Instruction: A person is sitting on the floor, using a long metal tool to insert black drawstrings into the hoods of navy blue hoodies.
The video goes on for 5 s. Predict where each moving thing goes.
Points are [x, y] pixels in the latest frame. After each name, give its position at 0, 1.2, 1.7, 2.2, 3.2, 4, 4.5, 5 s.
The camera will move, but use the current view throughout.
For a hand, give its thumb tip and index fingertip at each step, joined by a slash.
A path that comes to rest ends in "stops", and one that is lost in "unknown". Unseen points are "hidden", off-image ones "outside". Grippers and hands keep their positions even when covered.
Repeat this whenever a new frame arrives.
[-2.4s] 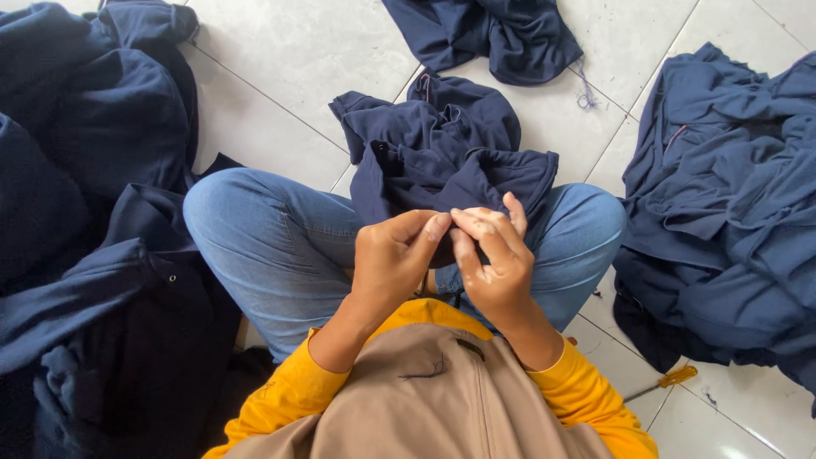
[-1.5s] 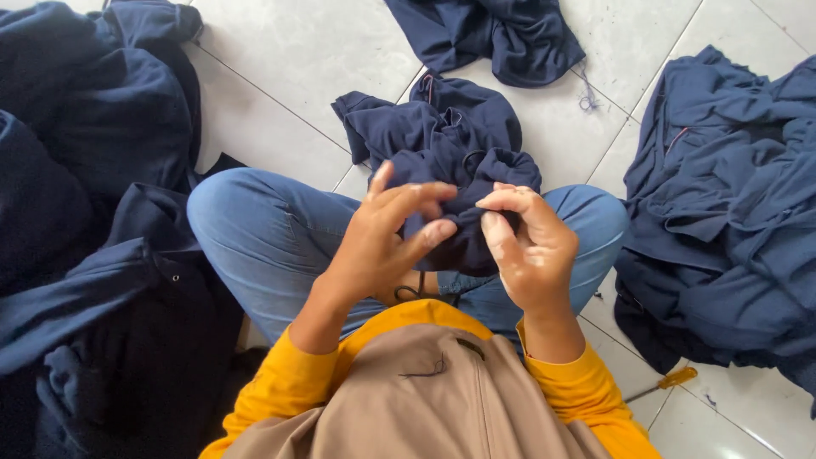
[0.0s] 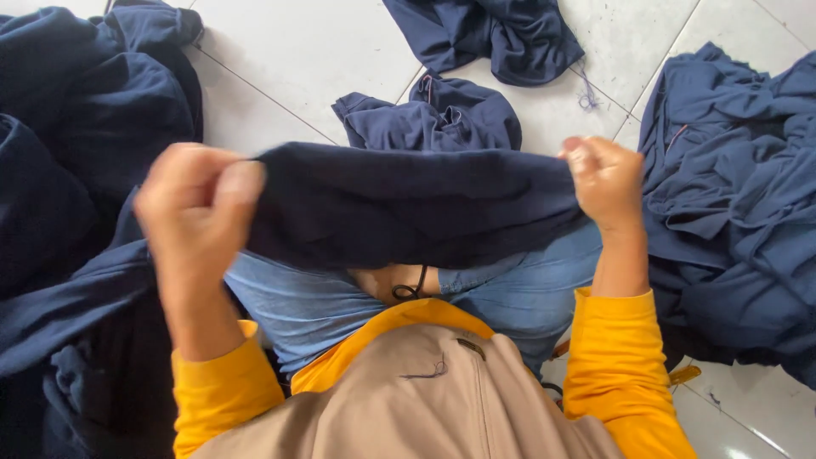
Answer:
navy blue hoodie with black drawstring: [427, 185] [445, 175] [445, 172] [451, 167] [453, 172] [453, 171] [452, 173] [415, 163]
left hand: [235, 167]/[236, 179] [393, 208]/[392, 200] [416, 221]/[414, 213] [440, 235]/[438, 224] [434, 234]/[436, 202] [435, 242]/[430, 233] [365, 187]/[367, 193] [42, 40]/[61, 46]
right hand: [576, 145]/[564, 158] [462, 219]/[452, 204] [452, 225]/[453, 220] [456, 224]/[456, 226] [450, 215]/[450, 214] [454, 228]/[443, 224] [443, 240]/[437, 234] [571, 178]/[564, 201]

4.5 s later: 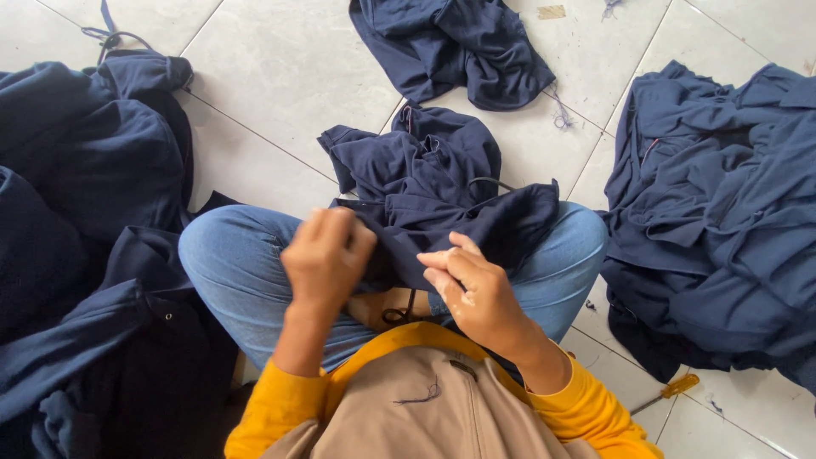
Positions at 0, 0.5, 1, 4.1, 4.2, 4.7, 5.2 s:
navy blue hoodie with black drawstring: [431, 204] [394, 197] [415, 185] [398, 236] [410, 220] [382, 189] [509, 94]
left hand: [348, 221]/[351, 227] [38, 106]/[55, 109] [406, 222]/[400, 211] [307, 179]/[302, 157] [364, 243]/[358, 253] [444, 209]/[436, 186] [483, 75]/[478, 31]
right hand: [426, 269]/[420, 263] [545, 203]/[540, 224] [443, 219]/[441, 204] [637, 245]/[623, 199] [592, 254]/[583, 206] [486, 251]/[484, 249] [808, 140]/outside

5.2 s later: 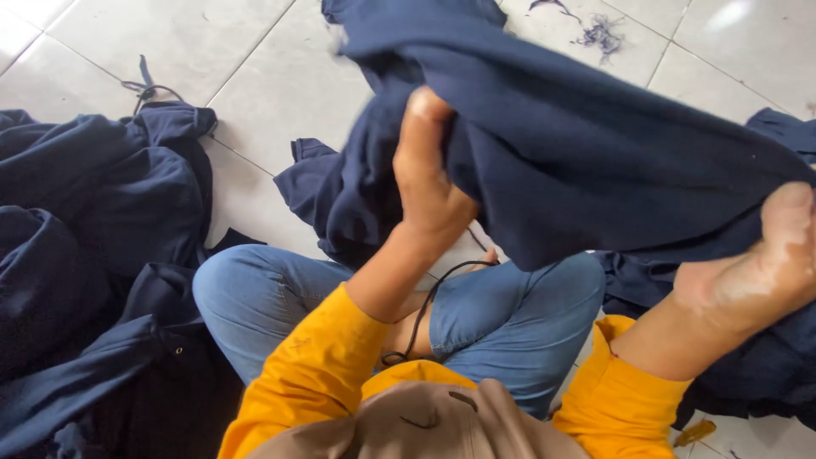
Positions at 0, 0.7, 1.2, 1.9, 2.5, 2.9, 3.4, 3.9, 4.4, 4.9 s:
navy blue hoodie with black drawstring: [497, 147] [405, 197] [398, 188] [431, 236] [421, 235] [422, 234] [422, 231] [422, 231] [408, 237] [403, 242]
left hand: [471, 134]/[465, 98] [449, 254]/[448, 258] [443, 214]/[434, 220] [412, 309]/[382, 308] [467, 286]/[466, 278] [454, 276]/[452, 268] [439, 275]/[446, 277] [444, 292]/[443, 279] [364, 251]/[368, 247] [294, 224]/[298, 229]
right hand: [778, 191]/[804, 210] [528, 219]/[528, 217] [555, 197]/[553, 196] [624, 262]/[623, 252] [493, 278]/[488, 275] [471, 268]/[470, 267] [460, 271]/[459, 267] [457, 284]/[452, 284] [449, 300]/[442, 302] [513, 233]/[523, 233]

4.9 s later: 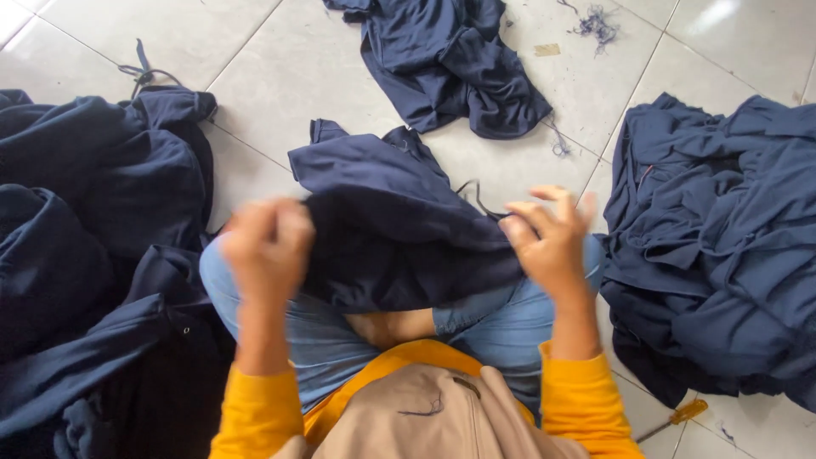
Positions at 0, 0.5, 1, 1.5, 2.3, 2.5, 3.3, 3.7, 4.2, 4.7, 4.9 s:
navy blue hoodie with black drawstring: [395, 223] [390, 205] [391, 206] [394, 210] [389, 213] [375, 223] [390, 204] stops
left hand: [287, 206]/[291, 211] [405, 254]/[401, 247] [424, 265]/[425, 252] [457, 268]/[450, 244] [366, 231]/[367, 231] [253, 201]/[248, 204] [397, 254]/[394, 247] [411, 254]/[410, 251] [437, 266]/[435, 255] [417, 253]/[424, 267] [437, 265]/[438, 256]
right hand: [504, 214]/[513, 213] [424, 241]/[418, 241] [442, 250]/[438, 248] [482, 248]/[483, 244] [424, 278]/[420, 271] [433, 291]/[423, 283] [423, 249]/[420, 239] [418, 246]/[416, 244] [475, 240]/[476, 239] [428, 261]/[435, 255] [452, 252]/[458, 250]

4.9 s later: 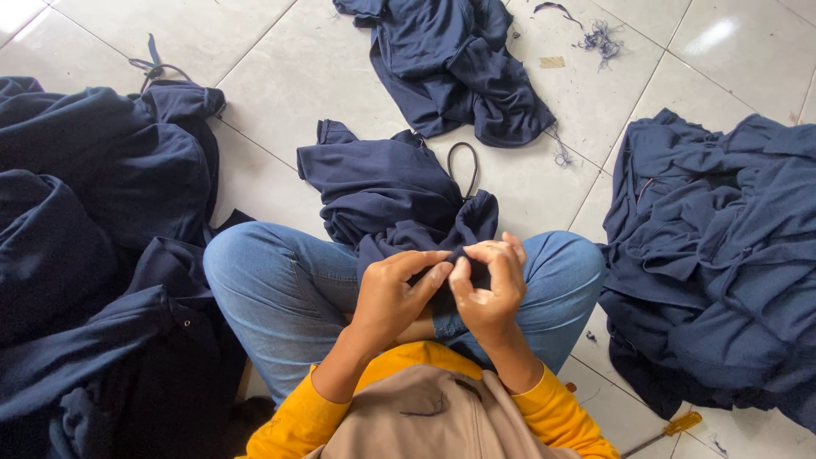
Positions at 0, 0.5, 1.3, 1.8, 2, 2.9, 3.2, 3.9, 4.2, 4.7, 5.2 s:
navy blue hoodie with black drawstring: [400, 209] [402, 209] [401, 213] [402, 217] [402, 211] [382, 205] [388, 199] [391, 202] [391, 200] [393, 194] [441, 227]
left hand: [447, 267]/[448, 258] [441, 262]/[446, 262] [386, 237]/[385, 243] [359, 231]/[359, 236] [377, 230]/[375, 230] [411, 252]/[411, 248] [414, 252]/[416, 248] [413, 251]/[412, 249] [416, 240]/[415, 240] [424, 246]/[428, 247] [434, 256]/[411, 257]
right hand: [461, 255]/[468, 253] [452, 255]/[458, 255] [448, 287]/[441, 276] [531, 358]/[502, 330] unknown

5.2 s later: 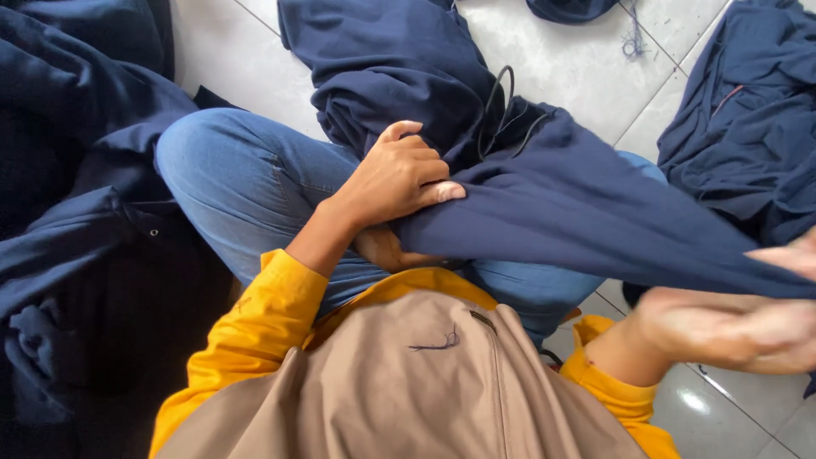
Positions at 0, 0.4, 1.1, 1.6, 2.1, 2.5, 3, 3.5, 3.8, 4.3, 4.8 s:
navy blue hoodie with black drawstring: [478, 159] [440, 165] [414, 138] [407, 148] [416, 122] stops
left hand: [461, 191]/[430, 187] [360, 237]/[363, 231] [490, 201]/[491, 187] [284, 103]/[297, 125] [357, 170]/[363, 173] [435, 197]/[435, 187] [443, 199]/[443, 185] [446, 199]/[451, 186] [445, 203]/[445, 185] [432, 209]/[429, 203] [441, 220]/[437, 217]
right hand: [803, 305]/[767, 300] [631, 182]/[624, 170] [510, 191]/[509, 192] [509, 235]/[498, 220] [498, 199]/[493, 161] [465, 189]/[457, 181] [460, 189]/[466, 184] [458, 195]/[464, 192] [464, 202]/[466, 200] [465, 209]/[465, 199] [452, 205]/[447, 208]

